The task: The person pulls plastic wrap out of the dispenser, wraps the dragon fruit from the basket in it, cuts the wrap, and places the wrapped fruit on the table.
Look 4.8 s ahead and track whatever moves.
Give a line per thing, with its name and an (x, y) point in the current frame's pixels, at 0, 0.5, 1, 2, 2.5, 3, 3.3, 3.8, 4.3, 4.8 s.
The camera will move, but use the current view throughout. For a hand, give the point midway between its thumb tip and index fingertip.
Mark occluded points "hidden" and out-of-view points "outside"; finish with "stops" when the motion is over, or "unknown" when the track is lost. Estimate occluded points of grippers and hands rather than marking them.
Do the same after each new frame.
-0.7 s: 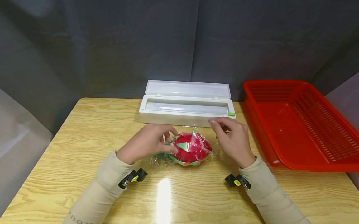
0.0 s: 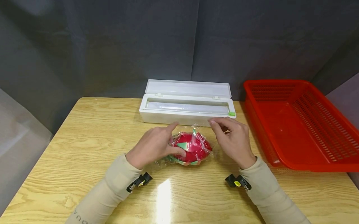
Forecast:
right hand: (215, 122) (213, 124) (206, 130) (196, 137) (195, 139) (194, 141) (195, 141) (198, 143) stops

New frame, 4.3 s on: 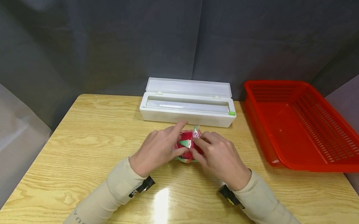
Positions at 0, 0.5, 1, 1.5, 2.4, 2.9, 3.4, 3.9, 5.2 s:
red and green dragon fruit: (184, 146) (185, 146) (184, 146) (184, 146) (184, 146) (186, 145) (188, 146) (189, 145) (192, 145)
clear plastic wrap sheet: (185, 145) (186, 144) (185, 145) (185, 145) (186, 145) (188, 144) (190, 144) (191, 143) (195, 143)
left hand: (193, 136) (195, 137) (190, 135) (195, 136) (195, 138) (196, 143) (195, 143) (202, 149) (202, 151)
right hand: (198, 145) (198, 144) (198, 143) (198, 144) (198, 144) (201, 145) (208, 141) (209, 142) (223, 149)

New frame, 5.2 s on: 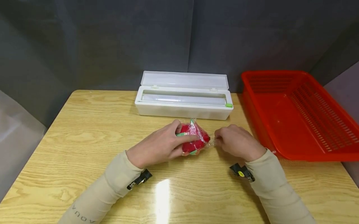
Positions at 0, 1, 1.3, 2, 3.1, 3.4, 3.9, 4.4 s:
right hand: (220, 143) (213, 142) (212, 144) (213, 144) (212, 139) (212, 140) (213, 139) (215, 138)

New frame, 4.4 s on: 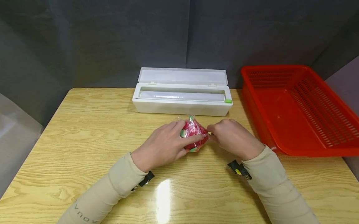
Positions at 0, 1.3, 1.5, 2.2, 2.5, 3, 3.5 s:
left hand: (202, 142) (201, 141) (201, 141) (200, 141) (202, 141) (197, 138) (191, 128)
right hand: (214, 135) (212, 133) (212, 134) (213, 135) (214, 135) (211, 126) (201, 112)

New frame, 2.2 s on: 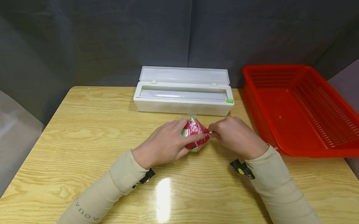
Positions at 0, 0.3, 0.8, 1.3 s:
left hand: (202, 141) (203, 140) (199, 138) (192, 128)
right hand: (214, 135) (216, 134) (213, 126) (202, 111)

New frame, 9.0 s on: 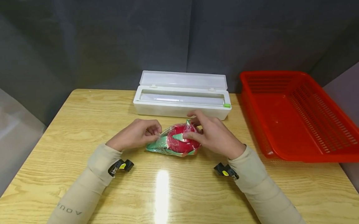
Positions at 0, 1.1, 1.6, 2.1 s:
left hand: (166, 136) (168, 141) (171, 146) (174, 146)

